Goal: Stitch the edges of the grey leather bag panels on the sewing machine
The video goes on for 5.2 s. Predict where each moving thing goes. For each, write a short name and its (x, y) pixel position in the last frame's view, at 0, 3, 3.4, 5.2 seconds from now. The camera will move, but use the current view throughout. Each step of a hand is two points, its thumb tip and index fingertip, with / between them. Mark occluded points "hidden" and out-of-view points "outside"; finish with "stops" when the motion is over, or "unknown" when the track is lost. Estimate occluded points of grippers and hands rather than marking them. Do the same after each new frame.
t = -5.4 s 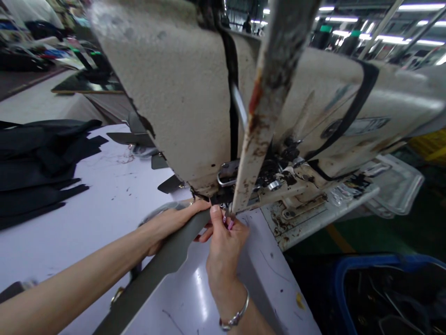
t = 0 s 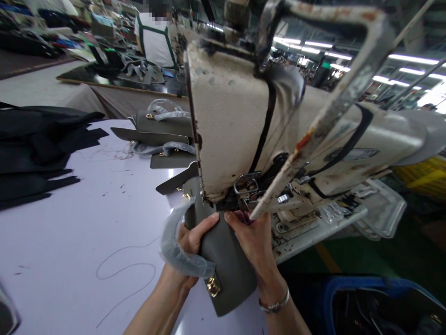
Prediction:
grey leather bag panel with wrapped handle: (217, 249) (203, 241) (202, 237) (207, 228)
pink thread snips: (246, 218) (239, 231) (238, 227) (253, 215)
right hand: (228, 213)/(231, 224) (219, 228)/(221, 243) (219, 224)/(221, 238) (229, 223)/(240, 227)

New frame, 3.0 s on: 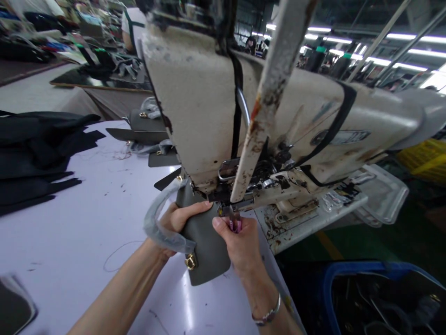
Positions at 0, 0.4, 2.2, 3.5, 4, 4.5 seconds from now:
grey leather bag panel with wrapped handle: (200, 233) (199, 228) (203, 220) (203, 219) (198, 211) (197, 203)
pink thread snips: (235, 221) (235, 218) (248, 206) (240, 210) (242, 217) (238, 212)
right hand: (215, 219)/(218, 234) (215, 216)/(218, 229) (224, 214)/(235, 218) (220, 211)/(223, 215) (220, 219)/(236, 231) (217, 209)/(223, 219)

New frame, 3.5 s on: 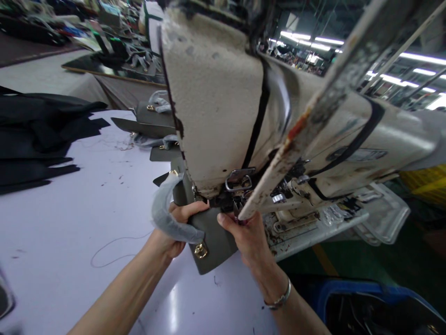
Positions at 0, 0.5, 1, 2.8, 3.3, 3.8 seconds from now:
grey leather bag panel with wrapped handle: (201, 223) (196, 215) (196, 205) (163, 176) (151, 237) (172, 241)
pink thread snips: (240, 217) (241, 224) (237, 219) (221, 227) (235, 228) (237, 221)
left hand: (210, 203)/(204, 192) (206, 196)/(205, 186) (197, 183)/(202, 177) (181, 177)/(179, 173) (176, 225)/(170, 223) unknown
right hand: (219, 216)/(222, 220) (218, 225)/(234, 239) (216, 214)/(221, 224) (210, 210)/(209, 233) (215, 218)/(225, 238) (217, 216)/(227, 234)

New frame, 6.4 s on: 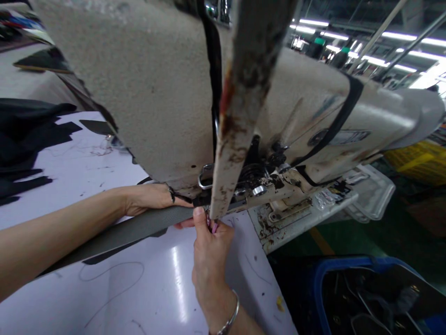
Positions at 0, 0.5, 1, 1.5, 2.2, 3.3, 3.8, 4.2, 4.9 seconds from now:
grey leather bag panel with wrapped handle: (122, 234) (115, 254) (188, 277) (214, 274) (214, 260) (180, 200) (171, 206) (171, 206) hidden
pink thread snips: (213, 224) (208, 222) (224, 222) (231, 217) (284, 223) hidden hidden (248, 270) (206, 277)
right hand: (201, 207)/(185, 223) (197, 205)/(184, 218) (205, 213)/(204, 229) (206, 212)/(209, 224) (263, 209)/(259, 223) unknown

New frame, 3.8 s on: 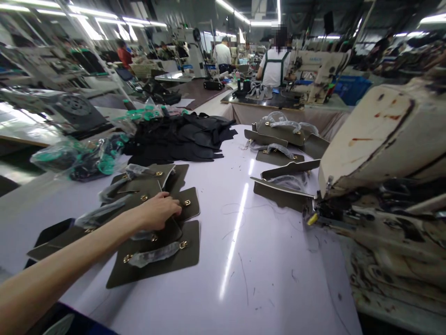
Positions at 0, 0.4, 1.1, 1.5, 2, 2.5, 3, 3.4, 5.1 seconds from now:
grey leather bag panel with wrapped handle: (132, 207) (185, 190) (290, 205) (294, 184) (300, 174) (299, 171) (292, 168) (287, 168) (255, 203)
pink thread snips: hidden (346, 285) (315, 255) (327, 243) (331, 228) (331, 228) (323, 227) (312, 221) (327, 233)
left hand: (163, 220)/(179, 219) (195, 182)/(189, 172) (273, 204)/(269, 199) (284, 192)/(276, 183) (293, 178)/(283, 172) (295, 177)/(285, 169) (291, 174)/(281, 164) (287, 174)/(278, 164) (280, 236)/(279, 214)

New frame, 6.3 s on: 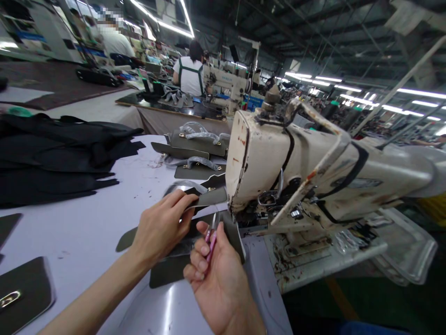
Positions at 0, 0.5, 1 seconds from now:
grey leather bag panel with wrapped handle: (174, 216) (172, 218) (191, 147)
pink thread snips: (210, 238) (212, 225) (232, 247)
left hand: (193, 207)/(197, 200) (188, 209)/(194, 203) (209, 179)/(212, 173)
right hand: (218, 222)/(200, 227) (217, 215)/(209, 219) (226, 246)/(215, 248)

